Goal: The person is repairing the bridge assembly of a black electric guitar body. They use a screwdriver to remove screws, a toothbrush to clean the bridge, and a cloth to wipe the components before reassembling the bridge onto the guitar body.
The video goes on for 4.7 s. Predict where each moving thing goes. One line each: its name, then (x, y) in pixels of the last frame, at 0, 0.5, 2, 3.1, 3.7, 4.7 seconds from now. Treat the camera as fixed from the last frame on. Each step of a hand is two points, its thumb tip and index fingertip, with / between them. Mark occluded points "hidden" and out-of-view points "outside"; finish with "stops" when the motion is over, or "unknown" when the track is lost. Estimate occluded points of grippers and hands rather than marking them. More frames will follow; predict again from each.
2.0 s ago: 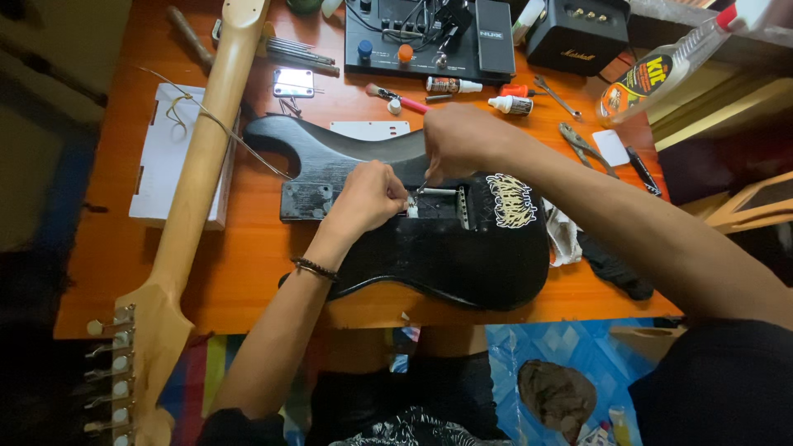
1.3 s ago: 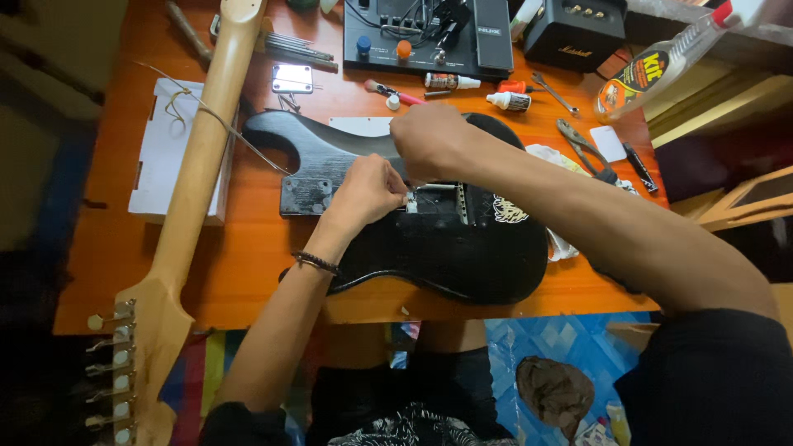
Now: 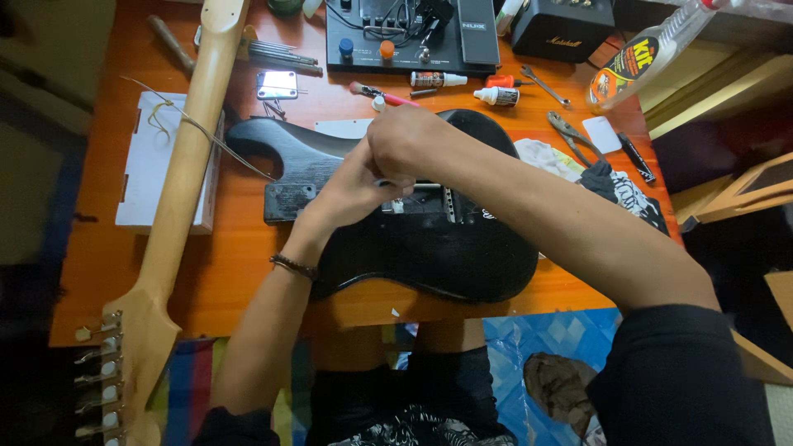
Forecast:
black-handled screwdriver: (382, 173) (416, 164) (420, 149) (441, 142) stops
left hand: (403, 193)/(407, 134) (424, 174)/(424, 115) (431, 161)/(434, 150) (468, 146)/(451, 140) (476, 143)/(459, 147) (470, 143)/(453, 153)
right hand: (416, 169)/(396, 148) (388, 165)/(399, 171) (412, 183)/(416, 188) (418, 187)/(423, 192) stops

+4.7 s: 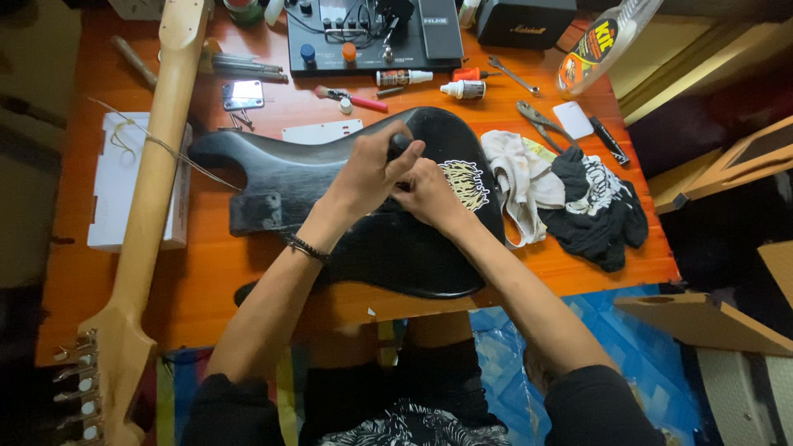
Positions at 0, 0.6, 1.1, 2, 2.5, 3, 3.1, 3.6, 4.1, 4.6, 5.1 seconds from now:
black-handled screwdriver: (398, 150) (363, 173) (338, 191) (341, 197) (339, 196) (328, 140) (326, 142) (314, 153) (326, 159) (366, 153) (402, 142)
right hand: (386, 190)/(393, 193) (369, 198)/(367, 198) (378, 204)/(376, 203) (375, 191)/(373, 192) (375, 194)/(375, 195) (374, 193)/(373, 192) (374, 192)/(372, 192) (375, 192)/(372, 191) (376, 192)/(374, 192) (379, 192)/(375, 194) (381, 193)/(384, 194)

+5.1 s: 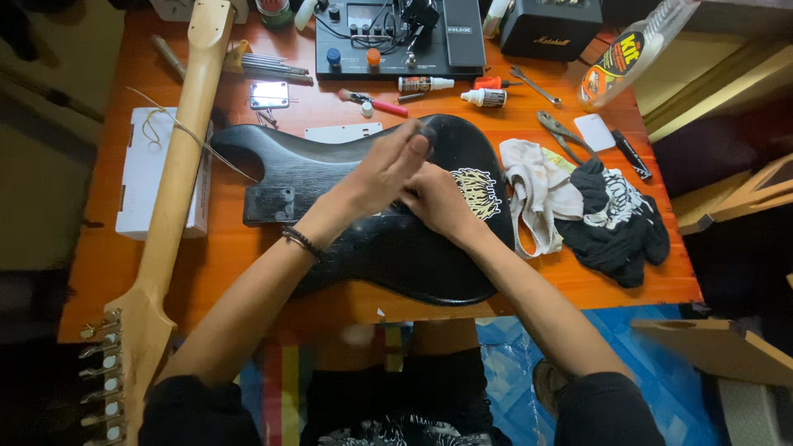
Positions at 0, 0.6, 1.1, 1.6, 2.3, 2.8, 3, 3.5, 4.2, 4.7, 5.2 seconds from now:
black-handled screwdriver: (423, 141) (434, 150) (429, 181) (427, 180) (427, 181) (427, 181) (426, 181) (426, 179) (425, 182) stops
left hand: (425, 136)/(431, 151) (442, 158)/(449, 131) (357, 193)/(354, 190) (364, 198)/(362, 197) stops
right hand: (398, 193)/(401, 194) (449, 135)/(427, 135) (449, 176)/(438, 168) (446, 173)/(434, 169) (445, 170)/(436, 176) (446, 168)/(437, 173) (446, 167)/(436, 171) (442, 160)/(448, 186) (437, 192)/(428, 172) (432, 193)/(430, 176) (431, 194)/(432, 182)

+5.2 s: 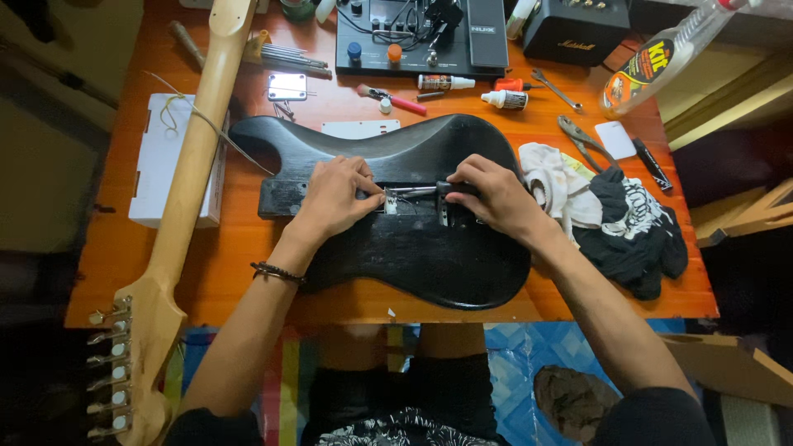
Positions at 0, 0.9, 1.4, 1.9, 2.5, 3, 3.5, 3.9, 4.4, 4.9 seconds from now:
black-handled screwdriver: (444, 188) (443, 186) (443, 186) (453, 184) (444, 210) stops
right hand: (449, 196)/(450, 184) (442, 193)/(444, 184) (451, 190)/(449, 182) (461, 193)/(456, 179) (446, 213)/(441, 202) (444, 210)/(442, 205) (442, 211)/(439, 204) (445, 222)/(446, 205) stops

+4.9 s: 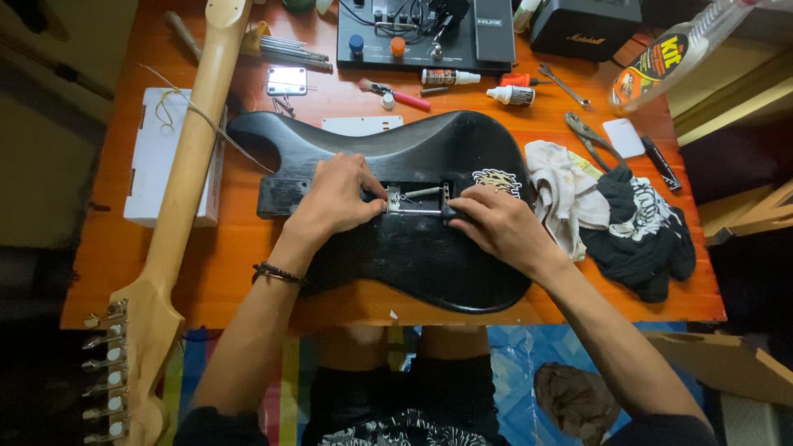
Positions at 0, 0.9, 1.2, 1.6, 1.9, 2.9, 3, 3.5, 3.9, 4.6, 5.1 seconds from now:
black-handled screwdriver: (449, 212) (449, 215) (448, 214) (449, 212) (449, 216) (449, 215) (449, 214) (448, 214) (449, 211) (450, 214) (466, 190)
right hand: (454, 220)/(450, 204) (454, 220)/(454, 210) (452, 220)/(450, 205) (451, 217)/(450, 205) (450, 223)/(450, 208) (449, 219)/(449, 211) (449, 219)/(449, 212) (454, 220)/(445, 205) (454, 217)/(447, 204) (452, 220)/(449, 208) (466, 202)/(463, 183)

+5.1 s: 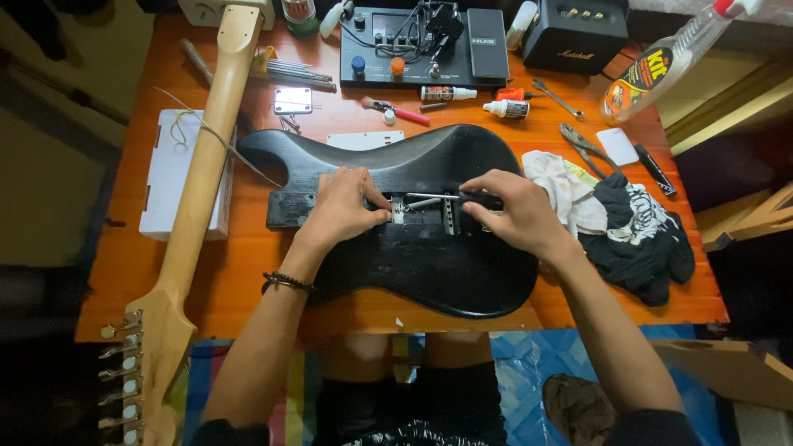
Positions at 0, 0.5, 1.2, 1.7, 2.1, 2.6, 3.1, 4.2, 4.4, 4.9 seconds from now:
black-handled screwdriver: (465, 197) (450, 195) (447, 196) (447, 195) (463, 196) (450, 219) (450, 220) (449, 221) (465, 211) (440, 198)
right hand: (466, 208)/(462, 191) (449, 204)/(444, 188) (450, 202)/(443, 188) (451, 196)/(442, 189) (462, 206)/(457, 193) (449, 219)/(442, 211) (452, 227)/(443, 215) (450, 226)/(447, 213) (466, 217)/(462, 202) (428, 209)/(425, 196)

